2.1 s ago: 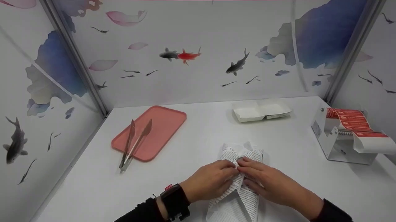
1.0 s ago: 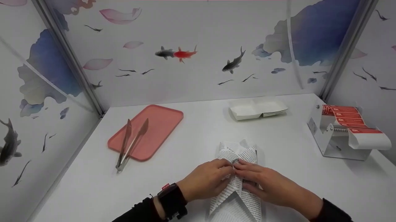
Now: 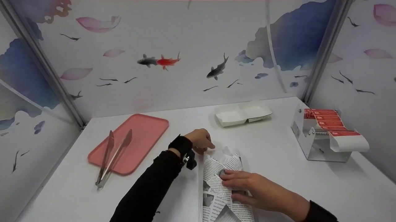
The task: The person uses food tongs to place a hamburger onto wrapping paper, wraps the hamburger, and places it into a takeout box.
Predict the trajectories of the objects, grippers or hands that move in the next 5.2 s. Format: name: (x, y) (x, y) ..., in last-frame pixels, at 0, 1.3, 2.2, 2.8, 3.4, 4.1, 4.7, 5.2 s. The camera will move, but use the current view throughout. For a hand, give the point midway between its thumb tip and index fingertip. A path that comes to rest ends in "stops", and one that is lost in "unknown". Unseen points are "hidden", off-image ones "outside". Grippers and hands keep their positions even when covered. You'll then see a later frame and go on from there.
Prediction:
left hand: (215, 148) (218, 146) (228, 177) (227, 179) (227, 180) (228, 182) (228, 181) (222, 174)
right hand: (229, 190) (229, 189) (233, 168) (229, 151) (224, 144) (231, 147) (229, 162) (230, 162)

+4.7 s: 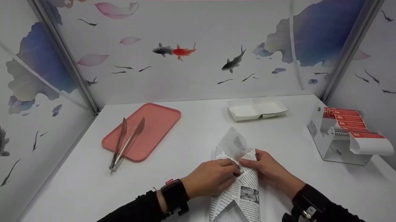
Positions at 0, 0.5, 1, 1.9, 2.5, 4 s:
left hand: (240, 176) (235, 168) (226, 155) (222, 152) (241, 175) (246, 177)
right hand: (242, 157) (242, 157) (243, 156) (244, 156) (246, 155) (251, 150)

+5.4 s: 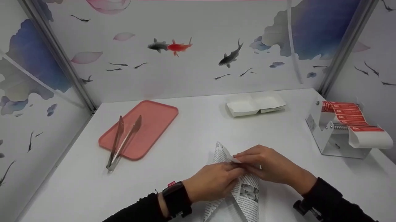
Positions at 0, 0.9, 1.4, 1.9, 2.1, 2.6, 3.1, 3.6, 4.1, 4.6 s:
right hand: (241, 163) (243, 163) (251, 147) (253, 150) (252, 150) (255, 148) (255, 151) (260, 155) (263, 159) (244, 161)

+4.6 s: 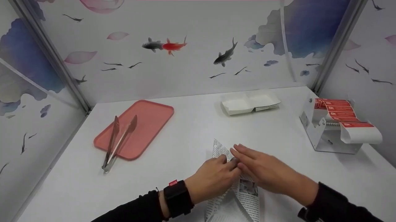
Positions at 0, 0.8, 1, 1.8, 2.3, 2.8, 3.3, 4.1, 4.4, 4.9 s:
left hand: (237, 172) (220, 148) (218, 143) (220, 146) (217, 147) (213, 147) (211, 150) (209, 152) (208, 150) (235, 170)
right hand: (240, 158) (234, 170) (234, 171) (235, 171) (236, 172) (235, 172) (236, 172) (238, 173) stops

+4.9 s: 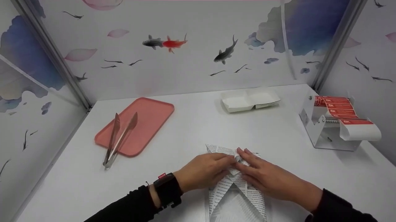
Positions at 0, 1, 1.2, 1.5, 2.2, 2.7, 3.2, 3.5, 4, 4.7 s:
hamburger in newsprint wrapping paper: (235, 178) (235, 180) (236, 179) (235, 178) (235, 176) (233, 174) (232, 173) (232, 172) (233, 166) (233, 167)
left hand: (235, 166) (236, 172) (237, 173) (236, 174) (234, 173) (233, 171) (221, 202) (222, 202) (215, 188) (220, 179)
right hand: (239, 168) (258, 211) (260, 208) (258, 194) (253, 198) (246, 184) (244, 178) (244, 174) (247, 169) (247, 169)

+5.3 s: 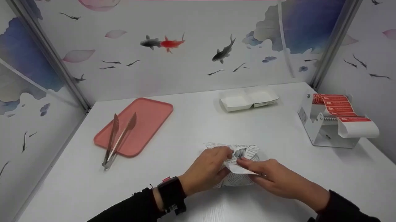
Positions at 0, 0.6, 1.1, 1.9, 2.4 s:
hamburger in newsprint wrapping paper: (233, 165) (233, 166) (238, 167) (241, 169) (241, 169)
right hand: (244, 169) (247, 173) (261, 170) (259, 178) (254, 161)

